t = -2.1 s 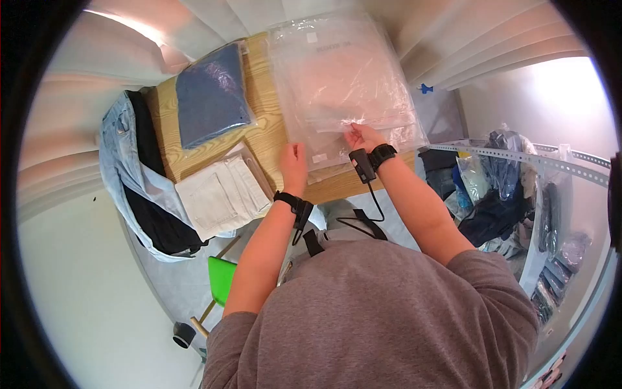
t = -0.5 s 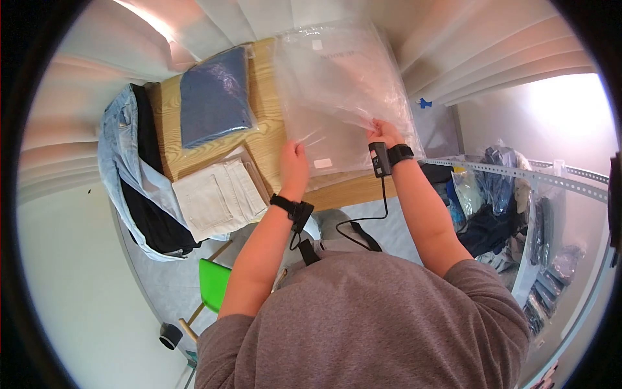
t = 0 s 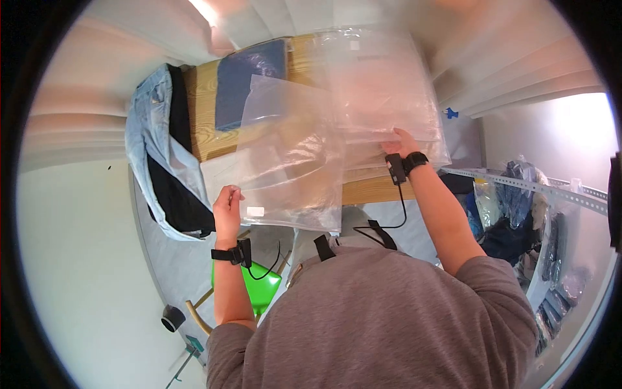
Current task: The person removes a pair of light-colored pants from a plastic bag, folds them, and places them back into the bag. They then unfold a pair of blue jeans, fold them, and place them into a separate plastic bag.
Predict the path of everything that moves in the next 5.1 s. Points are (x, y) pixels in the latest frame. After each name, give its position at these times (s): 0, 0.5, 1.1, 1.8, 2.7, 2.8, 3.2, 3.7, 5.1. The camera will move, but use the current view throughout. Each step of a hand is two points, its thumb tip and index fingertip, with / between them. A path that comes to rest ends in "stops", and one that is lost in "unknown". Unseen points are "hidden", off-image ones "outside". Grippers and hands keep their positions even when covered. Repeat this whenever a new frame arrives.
clear plastic zip bag: (292, 156) (254, 171) (247, 164) (247, 145) (242, 134) stops
folded beige pants: (248, 177) (248, 177) (248, 177) (248, 177) (253, 201) (262, 207) (331, 224) (306, 194) (292, 160)
left hand: (237, 192)/(238, 191) (209, 214)/(213, 217) (215, 215)/(218, 220) (212, 187)/(212, 188) (222, 210)/(230, 204) (234, 217)/(240, 210) (297, 234)/(304, 221) (277, 211)/(276, 195) (300, 200)/(286, 164)
right hand: (393, 129)/(387, 135) (301, 180)/(303, 182) (286, 160)/(290, 162) (287, 126)/(286, 130) (275, 190)/(282, 184) (289, 197)/(292, 190) (365, 234)/(365, 219) (348, 197)/(348, 187) (313, 179)/(318, 162)

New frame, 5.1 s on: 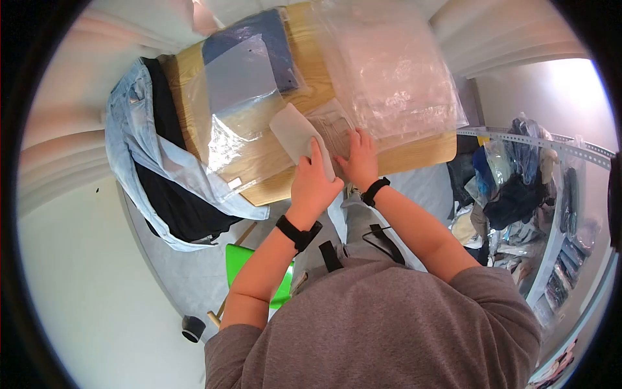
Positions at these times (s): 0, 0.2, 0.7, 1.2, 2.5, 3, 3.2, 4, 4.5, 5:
clear plastic zip bag: (243, 115) (243, 115) (243, 115) (242, 119) (252, 126) (278, 131) (367, 92) (414, 91) (383, 78) (380, 76)
folded beige pants: (313, 136) (319, 135) (331, 141) (325, 153) (325, 215) (347, 205) (383, 168) (445, 134) (401, 116) (396, 104)
left hand: (334, 179)/(312, 140) (357, 182)/(333, 140) (363, 181)/(353, 143) (242, 189)/(238, 181) (268, 216)/(266, 188) (342, 211)/(372, 184) (408, 217)/(445, 200) (411, 199)/(436, 192) (358, 146)/(381, 126) (355, 145)/(357, 108)
right hand: (339, 155)/(342, 135) (345, 143)/(357, 131) (349, 140)/(345, 137) (341, 149)/(340, 145) (343, 210)/(346, 190) (358, 193)/(360, 169) (394, 173)/(386, 155) (442, 143)/(444, 133) (395, 125)/(407, 126) (398, 113)/(411, 114)

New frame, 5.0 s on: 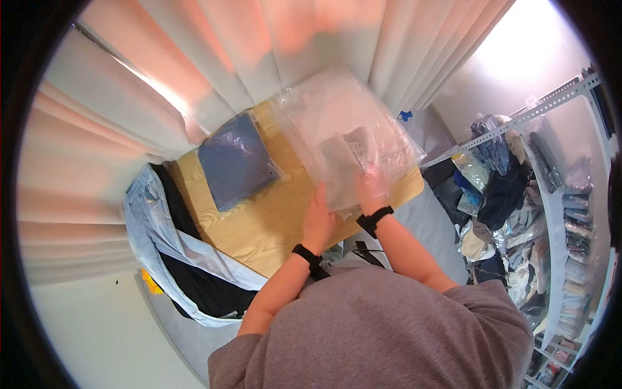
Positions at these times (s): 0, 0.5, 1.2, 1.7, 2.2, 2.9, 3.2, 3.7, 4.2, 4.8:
clear plastic zip bag: (335, 148) (323, 156) (317, 162) (319, 156) (318, 158) (316, 157) (316, 153) (316, 120) (320, 144) (328, 180)
folded beige pants: (348, 167) (337, 174) (329, 180) (330, 174) (330, 176) (326, 168) (323, 165) (316, 127) (327, 175) (325, 159)
left hand: (329, 208)/(320, 181) (311, 218)/(303, 190) (306, 225)/(294, 200) (311, 218)/(300, 193) (314, 221)/(303, 195) (319, 219)/(312, 191) (315, 214)/(309, 186) (260, 132)/(265, 126) (237, 124)/(249, 128) (294, 239)/(300, 227)
right hand: (355, 173)/(366, 169) (324, 204)/(321, 186) (362, 201)/(371, 196) (361, 186)/(365, 186) (356, 193)/(356, 193) (358, 175)/(358, 181) (359, 168)/(357, 173) (370, 87)/(366, 86) (379, 80)/(382, 83) (383, 218)/(379, 213)

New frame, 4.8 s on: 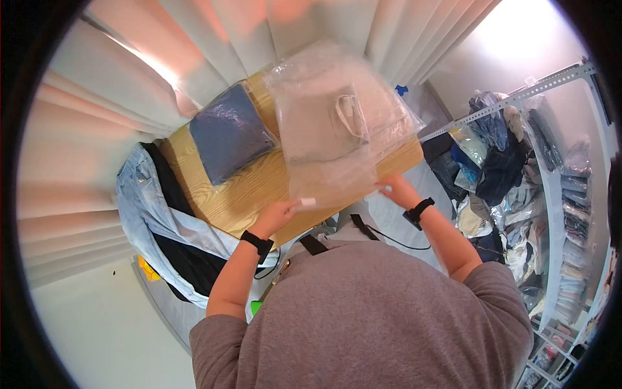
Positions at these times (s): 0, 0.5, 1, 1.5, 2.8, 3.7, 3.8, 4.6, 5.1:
clear plastic zip bag: (326, 146) (322, 145) (322, 139) (326, 141) (339, 137) (344, 135) (344, 136) (348, 146) (351, 145)
folded beige pants: (323, 124) (319, 115) (317, 100) (323, 109) (333, 117) (333, 116) (333, 116) (345, 115) (347, 115)
left hand: (291, 208)/(297, 195) (312, 145)/(310, 127) (311, 144)/(307, 126) (326, 181)/(325, 162) (365, 203)/(367, 197) (377, 199)/(382, 188) (375, 197)/(380, 187) unknown
right hand: (384, 185)/(379, 180) (337, 138)/(328, 126) (340, 136)/(338, 119) (371, 135)/(370, 126) (364, 130)/(364, 115) (339, 112)/(353, 97) (340, 111)/(353, 97) (354, 136)/(366, 118) (359, 139)/(375, 124)

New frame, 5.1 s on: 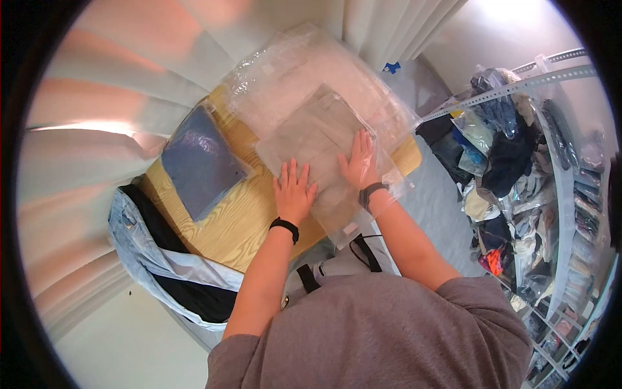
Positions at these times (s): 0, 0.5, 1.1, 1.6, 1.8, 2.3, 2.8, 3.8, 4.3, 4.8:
clear plastic zip bag: (332, 163) (329, 165) (319, 166) (313, 176) (313, 172) (303, 171) (304, 174) (298, 171) stops
folded beige pants: (316, 146) (295, 164) (288, 164) (293, 191) (297, 183) (277, 180) (273, 195) stops
left hand: (314, 186)/(305, 165) (323, 214)/(320, 226) (326, 225)/(325, 233) (277, 202)/(279, 203) (282, 188)/(283, 187) (264, 188)/(262, 186) (259, 213)/(257, 203) (270, 215)/(273, 213) (260, 199)/(273, 213) (263, 218)/(272, 223)
right hand: (341, 155)/(359, 133) (333, 185)/(335, 178) (328, 178)/(327, 176) (378, 169)/(377, 165) (346, 145)/(355, 146) (351, 173)/(352, 166) (362, 175)/(364, 156) (355, 176)/(350, 172) (343, 168)/(341, 152) (373, 159)/(369, 158)

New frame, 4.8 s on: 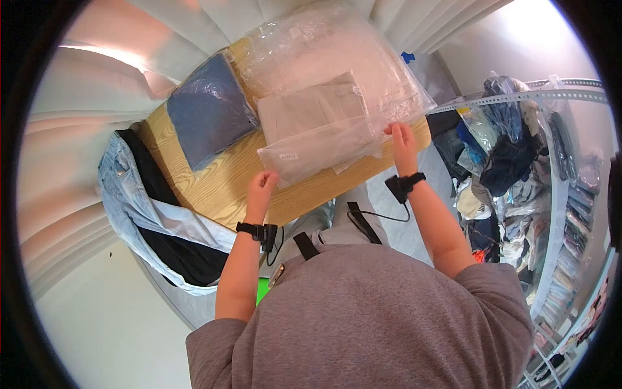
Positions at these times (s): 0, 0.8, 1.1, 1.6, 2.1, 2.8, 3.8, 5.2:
folded beige pants: (314, 124) (319, 135) (321, 137) (319, 134) (318, 130) (315, 110) (313, 115) (316, 129)
left hand: (271, 171)/(278, 178) (276, 166)/(281, 175) (276, 165)/(281, 175) (273, 161)/(280, 175) (315, 158)/(314, 134) (316, 154)/(315, 129) (304, 143)/(300, 114) (261, 148)/(264, 150)
right hand: (392, 127)/(387, 126) (381, 148)/(380, 156) (376, 130)/(378, 136) (376, 125)/(377, 127) (335, 139)/(332, 122) (339, 138)/(332, 119) (337, 134)/(328, 119) (280, 142)/(278, 137)

